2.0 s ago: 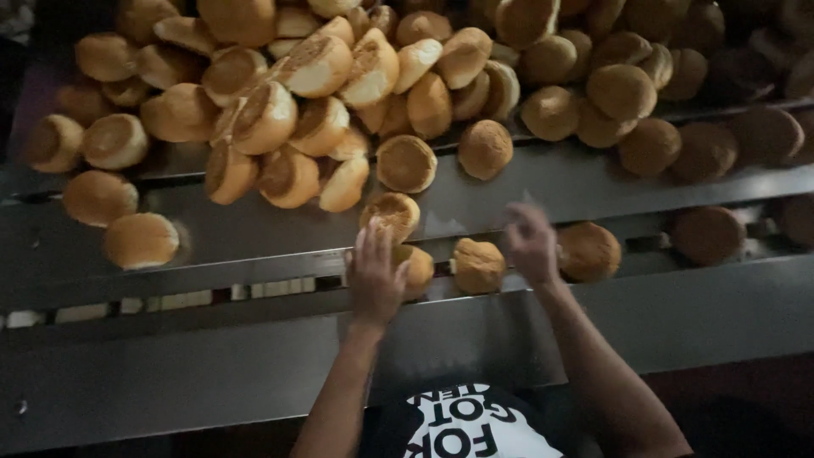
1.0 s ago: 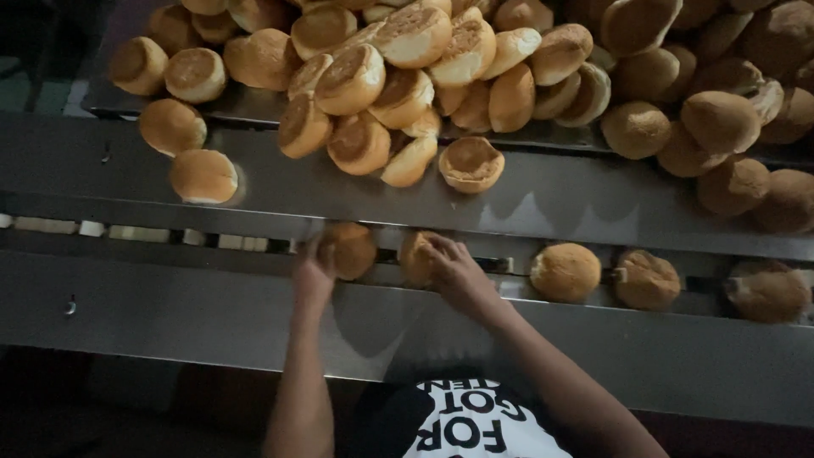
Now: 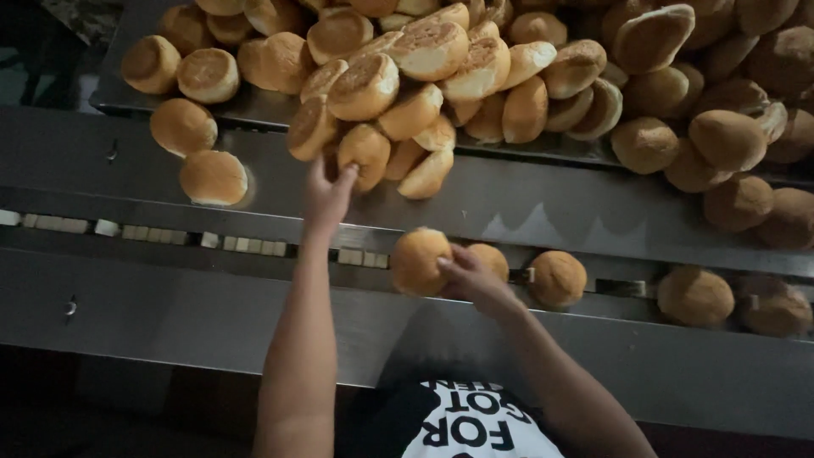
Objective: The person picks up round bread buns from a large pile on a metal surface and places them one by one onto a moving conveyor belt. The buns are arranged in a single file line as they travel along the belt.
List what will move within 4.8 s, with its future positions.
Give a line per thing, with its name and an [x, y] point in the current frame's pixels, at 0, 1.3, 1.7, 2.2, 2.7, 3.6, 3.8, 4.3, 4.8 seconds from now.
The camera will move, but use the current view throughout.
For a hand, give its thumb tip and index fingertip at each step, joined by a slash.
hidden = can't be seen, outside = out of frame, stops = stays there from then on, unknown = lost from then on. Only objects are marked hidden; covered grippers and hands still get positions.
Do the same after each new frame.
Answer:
round bread bun: [421, 261] [645, 307] [645, 307] [645, 307] [645, 307] [645, 307] [645, 307] hidden hidden
round bread bun: [364, 155] [291, 254] [577, 290] stops
round bread bun: [411, 111] [423, 192] [453, 229] [523, 281] [545, 281] [696, 316] [696, 316] [696, 316] hidden
round bread bun: hidden [353, 224] [380, 253] [331, 259] [335, 262] [468, 290] stops
round bread bun: [426, 174] [426, 174] [426, 174] [426, 174] [426, 174] [431, 240] [414, 262] [426, 269] [481, 287]
round bread bun: hidden hidden [418, 180] [418, 180] [418, 180] [385, 203] [391, 207] [313, 253] [383, 264]
round bread bun: [436, 134] [436, 134] [436, 134] [436, 134] [436, 134] [434, 177] [421, 185] [390, 204] [390, 204]
left hand: [358, 163]/[335, 144] [269, 250]/[266, 242] [432, 288]/[386, 221] [330, 249]/[308, 246] [334, 261]/[310, 248] [404, 217]/[387, 184] [405, 217]/[381, 209] [329, 256]/[303, 240] [384, 268]/[368, 264]
right hand: [426, 266]/[428, 249] [439, 208]/[450, 178] [471, 232]/[474, 214] [522, 301]/[529, 279] [528, 263]/[537, 245] [444, 257]/[443, 216] [433, 285]/[411, 255] [450, 292]/[428, 270] [437, 247]/[429, 226]

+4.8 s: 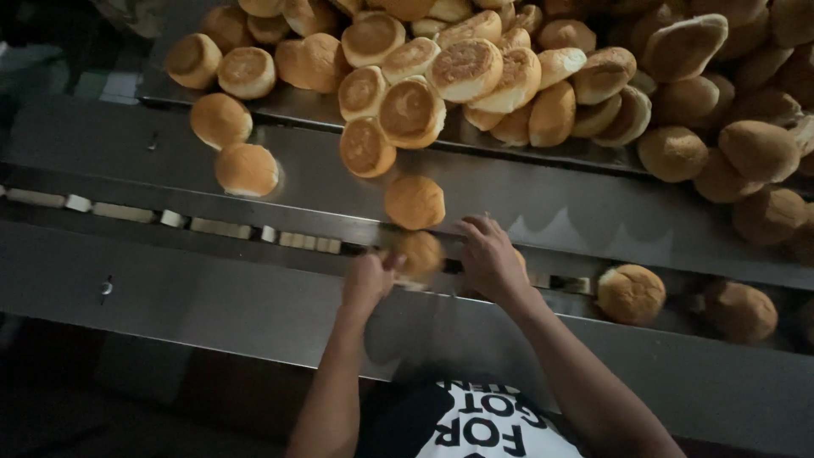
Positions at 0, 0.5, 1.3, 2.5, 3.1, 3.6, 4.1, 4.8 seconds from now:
round bread bun: [415, 254] [679, 307] [679, 307] [679, 307] [679, 307] hidden hidden hidden
round bread bun: [415, 201] [383, 225] [603, 281] [603, 281] [603, 281] [603, 281] [603, 281] hidden
round bread bun: [368, 148] [368, 148] [380, 170] [357, 248] outside stops
round bread bun: [552, 114] [552, 114] [552, 114] [446, 270] [616, 273] stops
round bread bun: [411, 112] [411, 112] [411, 112] [411, 112] [395, 159] [484, 206] [432, 264] [555, 281]
round bread bun: [362, 93] [362, 93] [362, 93] [362, 93] [362, 93] [370, 137] [358, 164] [458, 266]
round bread bun: [466, 70] [466, 70] [466, 70] [466, 70] [458, 120] [463, 144] [541, 180] [541, 180]
round bread bun: hidden hidden hidden hidden hidden hidden [373, 101] [376, 135]
round bread bun: hidden hidden hidden hidden hidden hidden [382, 45] [395, 86]
left hand: [406, 263]/[390, 259] [362, 218]/[353, 199] [378, 182]/[375, 156] [348, 257]/[345, 244] [379, 223]/[365, 175] [353, 160]/[347, 129] [374, 186]/[350, 196] [447, 298]/[454, 281]
right hand: [459, 245]/[451, 224] [400, 252]/[405, 222] [549, 134]/[589, 115] [470, 276]/[466, 241] [414, 163]/[427, 163] [490, 210]/[499, 197] [467, 281]/[441, 231] [532, 309]/[533, 288]

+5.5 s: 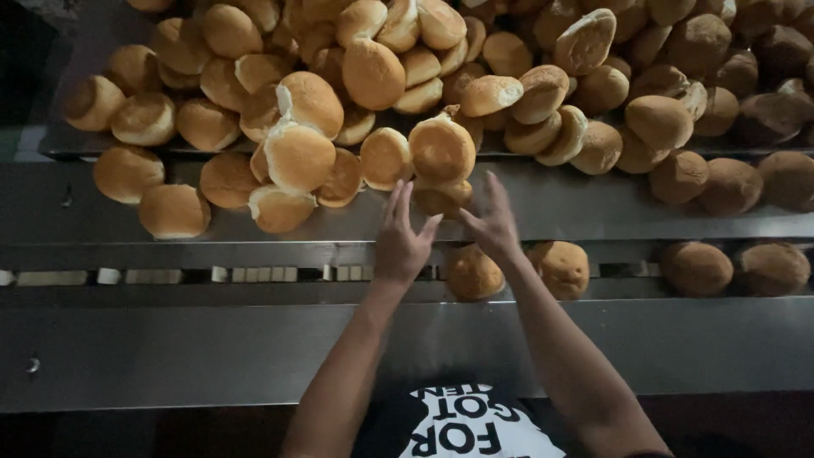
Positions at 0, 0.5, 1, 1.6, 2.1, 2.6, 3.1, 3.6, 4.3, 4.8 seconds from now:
round bread bun: [443, 193] [427, 256] [451, 267] [577, 251] [577, 251] [577, 251] [577, 251] hidden hidden hidden
round bread bun: [441, 150] [367, 201] [350, 257] [327, 273] [381, 258] [495, 267] stops
round bread bun: [385, 159] [385, 159] [375, 214] [547, 261] [547, 261] [547, 261] [547, 261] [547, 261] [547, 261] hidden
round bread bun: hidden [436, 203] [436, 203] [433, 217] [467, 298] [515, 303] [389, 262] stops
round bread bun: [282, 207] [282, 207] [282, 207] [282, 207] [282, 207] [282, 207] [278, 209] [328, 227] [340, 286] [724, 228]
round bread bun: [299, 158] [299, 158] [299, 158] [299, 158] [299, 158] [299, 158] [299, 158] [339, 175] [417, 188] [493, 218]
round bread bun: [310, 106] [310, 106] [310, 106] [310, 106] [310, 106] [310, 106] [310, 106] [314, 115] [380, 152] [450, 172]
left hand: [439, 218]/[409, 182] [367, 190]/[358, 207] [350, 243]/[340, 244] [341, 265]/[320, 256] [401, 272]/[394, 253] [442, 288]/[444, 258] [304, 219]/[243, 203] [351, 241]/[335, 221] [351, 269]/[345, 246] [395, 255]/[384, 257]
right hand: [454, 217]/[482, 177] [442, 284]/[427, 261] [453, 297]/[447, 286] [442, 242]/[456, 194] [513, 310]/[495, 280] [548, 300]/[524, 281] [438, 254]/[438, 247] [407, 263]/[412, 217] [431, 185]/[432, 166] [501, 227]/[500, 193]

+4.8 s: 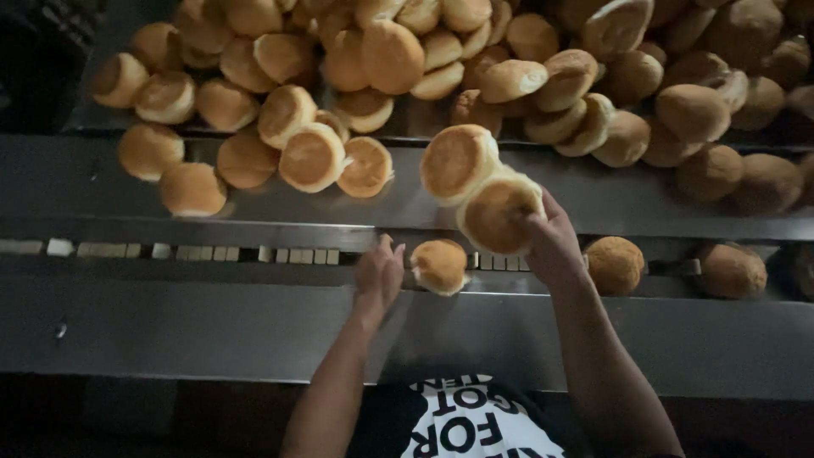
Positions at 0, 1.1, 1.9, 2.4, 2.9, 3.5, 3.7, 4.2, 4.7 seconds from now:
round bread bun: [500, 211] [696, 240] outside outside outside hidden hidden hidden hidden
round bread bun: [458, 162] [468, 245] [587, 238] [587, 238] [587, 238] [587, 238] [587, 238] hidden hidden
round bread bun: [588, 126] [588, 126] [556, 152] [495, 228] [619, 262] stops
round bread bun: [553, 122] [553, 122] [553, 122] [433, 181] [437, 262] [521, 258] stops
round bread bun: [566, 80] [566, 80] [566, 80] [566, 80] [566, 80] [424, 234] [432, 259] [543, 267] [543, 267]
round bread bun: hidden hidden hidden [553, 153] [553, 153] [553, 153] [553, 153] [466, 218] [414, 263]
left hand: [403, 244]/[392, 245] [426, 246]/[437, 235] [506, 272]/[494, 238] [441, 227]/[429, 192] [423, 258]/[415, 248] [422, 232]/[399, 228] [422, 261]/[398, 248] [392, 231]/[380, 211] [373, 181]/[363, 163]
right hand: [511, 219]/[512, 185] [646, 268]/[674, 243] [547, 130]/[556, 113] [501, 255]/[487, 228] [540, 226]/[547, 210] [449, 255]/[454, 237] [510, 196]/[532, 158] [474, 231]/[475, 207] [418, 277]/[409, 248]

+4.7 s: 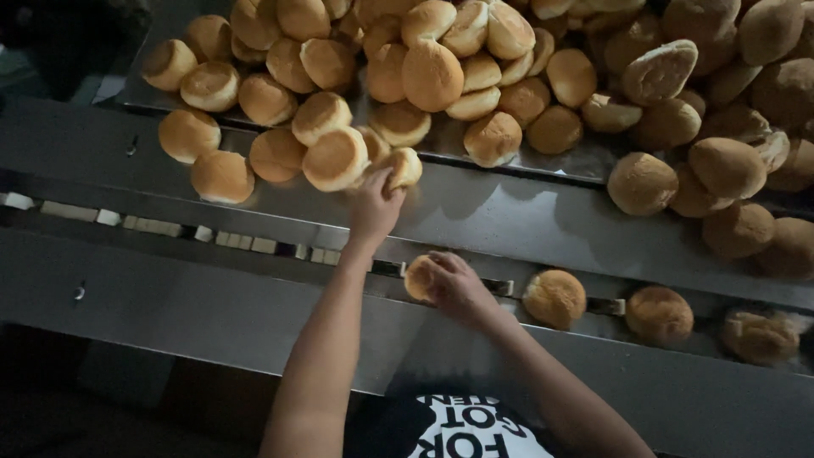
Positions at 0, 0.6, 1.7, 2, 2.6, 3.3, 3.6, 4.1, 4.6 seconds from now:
round bread bun: [427, 277] [654, 322] [654, 322] [654, 322] [654, 322] hidden hidden hidden hidden
round bread bun: [401, 169] [421, 273] [551, 287] [576, 300] [727, 335] [727, 335] [727, 335] hidden hidden
round bread bun: hidden [385, 249] [481, 295] stops
round bread bun: [371, 145] [415, 203] [418, 250] [387, 277] [510, 296] stops
round bread bun: [336, 159] [336, 159] [336, 159] [336, 159] [353, 210] [311, 243] [325, 246] [350, 295] [335, 256]
round bread bun: [322, 118] [322, 118] [322, 118] [322, 118] [322, 118] [322, 118] [322, 118] [378, 225] [425, 282]
round bread bun: [642, 184] [642, 184] [642, 184] [642, 184] [642, 184] [581, 192] [409, 276] [431, 321] [431, 321]
left hand: [397, 190]/[389, 170] [374, 249]/[396, 242] [406, 252]/[392, 235] [371, 268]/[357, 255] [387, 249]/[365, 216] [285, 239]/[297, 234] [299, 246]/[312, 241] [336, 283]/[334, 270] [322, 262]/[321, 251]
right hand: [427, 291]/[422, 261] [420, 268]/[431, 225] [538, 305]/[523, 286] [546, 312]/[541, 303] [539, 302]/[540, 291] [572, 197]/[581, 177] [419, 301]/[412, 265] [389, 252]/[384, 218] [458, 273]/[463, 258]

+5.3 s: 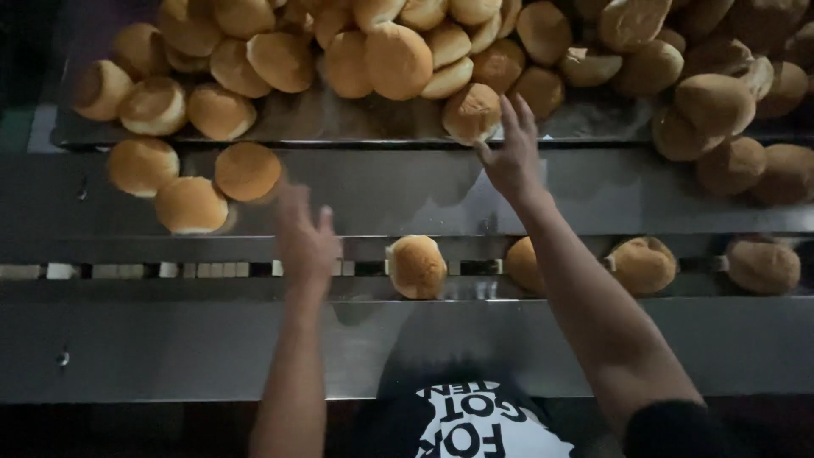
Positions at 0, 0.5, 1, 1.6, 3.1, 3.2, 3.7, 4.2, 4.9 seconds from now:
round bread bun: [472, 113] [395, 223] [419, 270] [698, 266] [698, 266] [698, 266] [698, 266] hidden hidden
round bread bun: [247, 172] [274, 174] [333, 256] [589, 265] stops
round bread bun: [191, 205] [191, 205] [191, 205] [191, 205] [364, 271] [379, 270] [626, 233] stops
round bread bun: [538, 92] [538, 92] [538, 92] [538, 92] [478, 282] [496, 280] [712, 239] stops
round bread bun: [499, 66] [499, 66] [499, 66] [499, 66] [499, 66] [499, 66] [499, 66] [482, 195] [458, 265]
round bread bun: [398, 60] [398, 60] [398, 60] [398, 60] [398, 60] [398, 60] [398, 60] [425, 96] [378, 261]
left hand: [326, 212]/[301, 191] [287, 195]/[254, 174] [335, 284]/[326, 252] [370, 270]/[355, 244] [354, 294]/[357, 275] [371, 292]/[371, 271] [432, 207]/[413, 165] [436, 133]/[424, 80] [380, 292]/[372, 245]
right hand: [476, 143]/[500, 98] [417, 251]/[400, 218] [430, 297]/[417, 263] [532, 190]/[542, 160] [464, 292]/[453, 256] [481, 285]/[469, 247] [506, 119]/[541, 78] [488, 221]/[487, 183] [471, 287]/[457, 259]

